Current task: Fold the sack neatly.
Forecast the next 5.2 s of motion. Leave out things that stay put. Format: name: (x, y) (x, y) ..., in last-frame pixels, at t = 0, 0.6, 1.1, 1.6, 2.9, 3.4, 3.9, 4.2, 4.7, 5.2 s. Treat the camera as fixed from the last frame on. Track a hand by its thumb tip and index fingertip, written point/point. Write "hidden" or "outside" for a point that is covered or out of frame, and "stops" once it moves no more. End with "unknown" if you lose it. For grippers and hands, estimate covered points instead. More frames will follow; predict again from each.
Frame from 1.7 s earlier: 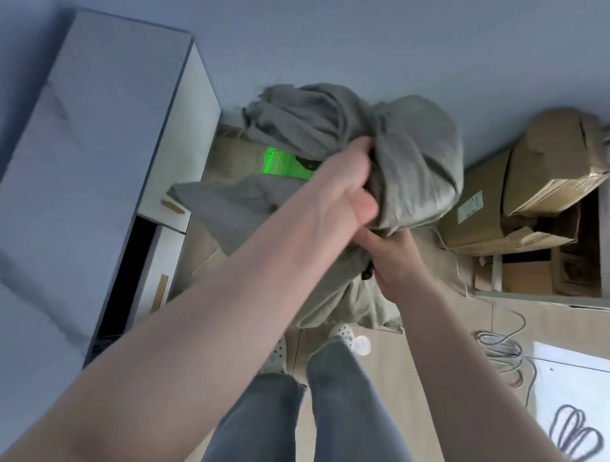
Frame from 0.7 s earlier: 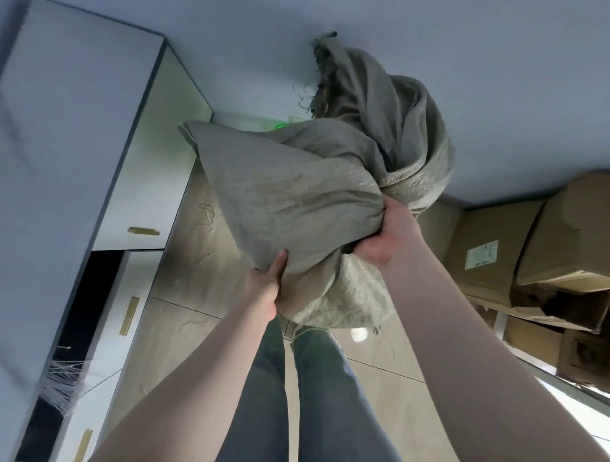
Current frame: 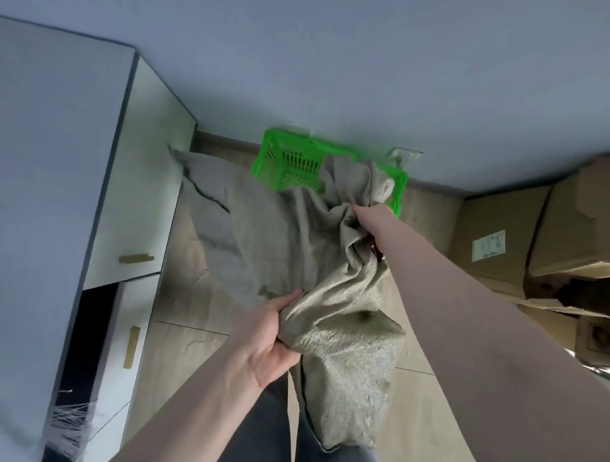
grey-green woven sack: (315, 267) (320, 241) (328, 209) (336, 239) (347, 271) (351, 274) (354, 282) (348, 296) (352, 274) (342, 295)
left hand: (308, 295)/(324, 297) (301, 235)/(301, 223) (335, 236)/(328, 229) (330, 164)/(314, 153) (342, 236)/(313, 228) (353, 216)/(335, 232) (367, 196)/(362, 204) (355, 226)/(349, 234) (342, 163)/(344, 153) (356, 234)/(351, 251)
right hand: (339, 200)/(359, 211) (375, 307)/(356, 338) (357, 210)/(353, 227) (360, 265)/(363, 258) (368, 230)/(368, 227) (389, 234)/(386, 235) (392, 252)/(382, 249) (377, 265)/(367, 259) (384, 251)/(377, 249) (370, 263)/(361, 259)

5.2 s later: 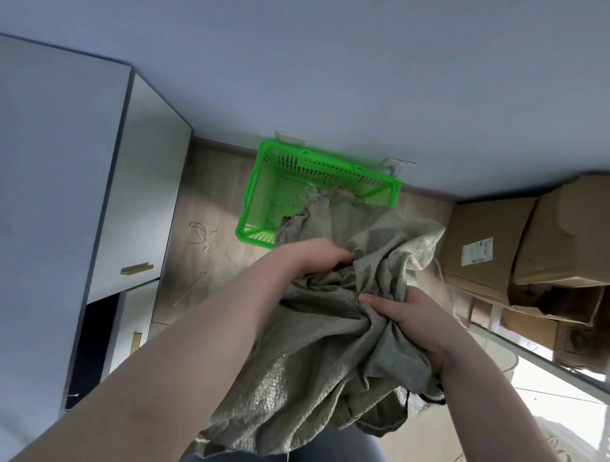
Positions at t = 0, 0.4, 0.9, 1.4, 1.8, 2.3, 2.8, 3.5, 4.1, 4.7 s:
grey-green woven sack: (334, 319) (331, 326) (311, 317) (328, 322) (320, 260) (315, 228) (329, 216) (319, 230) (328, 237) (318, 201)
red-handled cutting tool: hidden hidden hidden hidden hidden hidden hidden hidden (397, 200) (397, 215)
left hand: (348, 258)/(343, 272) (347, 274)/(338, 293) (313, 280)/(316, 248) (320, 268)/(325, 273) (300, 202)/(293, 204) (245, 225)/(249, 199) (240, 56)/(237, 47) (298, 185)/(298, 180) (314, 192)/(324, 192) (336, 239)/(332, 206)
right hand: (359, 295)/(352, 289) (356, 290)/(347, 281) (328, 285)/(323, 282) (365, 260)/(353, 259) (362, 228)/(358, 228) (360, 180)/(358, 210) (351, 229)/(359, 220) (329, 239)/(340, 221) (364, 235)/(372, 214) (376, 188)/(369, 190)

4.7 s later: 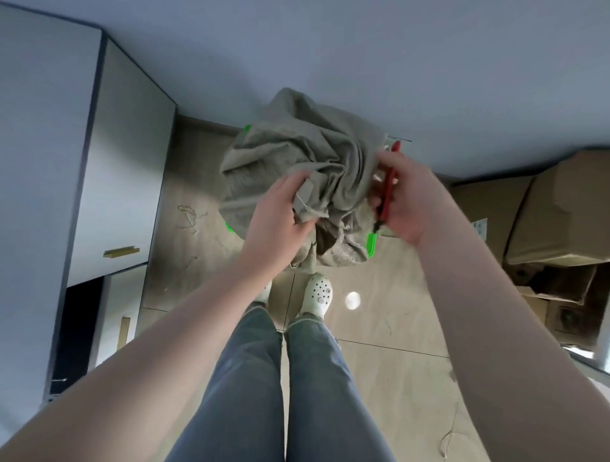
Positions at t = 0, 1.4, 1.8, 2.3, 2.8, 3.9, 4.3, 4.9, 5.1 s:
grey-green woven sack: (305, 171) (322, 250) (323, 246) (323, 230) (348, 226) (336, 213) (341, 222) (340, 220) (352, 217)
red-handled cutting tool: (388, 186) (372, 217) (383, 214) hidden hidden hidden (419, 205) hidden hidden
left hand: (324, 212)/(319, 177) (343, 130)/(325, 108) (273, 200)/(260, 161) (353, 237)/(374, 221) (274, 228)/(234, 229) (376, 240)/(393, 231) (283, 202)/(297, 194) (311, 186)/(296, 197) (316, 193)/(321, 188)
right hand: (366, 156)/(359, 159) (363, 255)/(348, 207) (360, 254)/(353, 224) (357, 244)/(373, 181) (412, 217)/(414, 228) (374, 206)/(378, 195) (379, 229)/(395, 197) (366, 226)/(368, 197) (383, 222)/(388, 196)

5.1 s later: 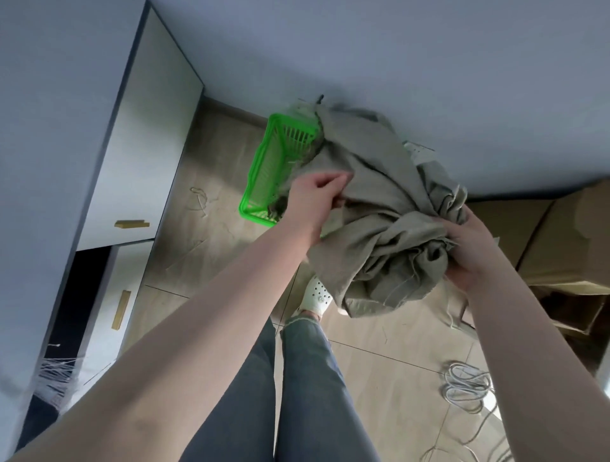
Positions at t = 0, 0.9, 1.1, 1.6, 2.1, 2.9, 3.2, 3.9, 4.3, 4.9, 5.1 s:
grey-green woven sack: (376, 214) (370, 219) (370, 197) (364, 202) (352, 229) (365, 200) (353, 203) (343, 193) (339, 220) (334, 238) (335, 246)
red-handled cutting tool: hidden (456, 215) (446, 190) (417, 174) (377, 243) (419, 185) (430, 193) (398, 209) (397, 223) (394, 221) (385, 224)
left hand: (342, 187)/(347, 182) (342, 215)/(330, 239) (347, 196)/(341, 194) (351, 210)/(369, 192) (384, 55)/(358, 3) (367, 220)/(365, 179) (341, 203)/(336, 181) (330, 257)/(339, 241) (385, 52)/(403, 36) (347, 218)/(333, 220) (354, 228)/(353, 243)
right hand: (412, 221)/(415, 198) (415, 227)/(423, 208) (421, 210)/(437, 177) (362, 208)/(390, 166) (356, 275)/(361, 238) (386, 186)/(389, 176) (406, 187)/(400, 181) (355, 210)/(353, 212) (359, 231)/(371, 228) (354, 244)/(373, 226) (349, 255)/(366, 235)

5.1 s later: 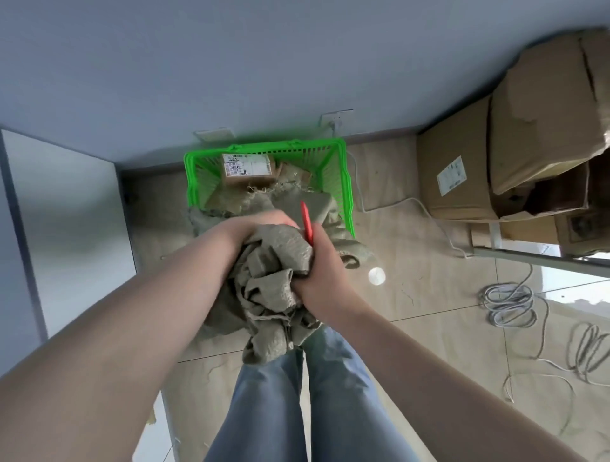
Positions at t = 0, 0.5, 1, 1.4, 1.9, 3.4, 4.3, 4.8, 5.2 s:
grey-green woven sack: (274, 267) (242, 213) (280, 192) (276, 217) (257, 233) (247, 191) (320, 90) (199, 203) (161, 253)
red-handled cutting tool: (307, 223) (281, 196) (340, 181) (328, 188) (298, 167) (312, 159) hidden hidden (443, 136)
left hand: (292, 235)/(293, 253) (165, 155)/(183, 125) (207, 177)/(229, 161) (219, 182)/(242, 172) (135, 111)/(134, 92) (235, 183)/(260, 193) (145, 214)/(146, 184) (16, 152)/outside outside
right hand: (287, 272)/(293, 243) (253, 240)/(271, 217) (304, 218)/(343, 172) (300, 226)/(335, 174) (288, 220)/(283, 195) (273, 202)/(285, 189) (402, 13)/(347, 46) (253, 200)/(248, 168) (368, 137)/(362, 169)

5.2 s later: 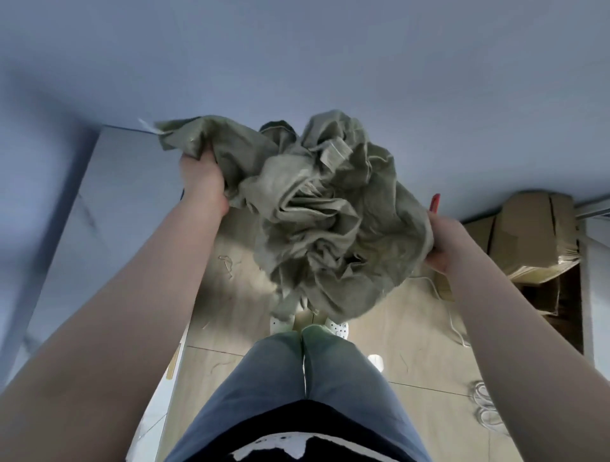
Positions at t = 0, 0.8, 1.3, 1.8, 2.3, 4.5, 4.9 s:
grey-green woven sack: (319, 214) (315, 208) (323, 218) (332, 221) (347, 223) (322, 208) (320, 208)
red-handled cutting tool: (435, 205) (433, 184) outside (416, 67) (460, 82) (369, 71) (419, 130)
left hand: (214, 135)/(221, 141) (214, 91)/(211, 86) (137, 107)/(138, 102) (331, 97)/(309, 77) (372, 208)/(379, 152) unknown
right hand: (408, 198)/(402, 210) (380, 226)/(396, 212) (573, 206)/(571, 196) (355, 143)/(394, 110) (379, 123)/(380, 109) (324, 190)/(360, 100) (347, 167)/(392, 152)

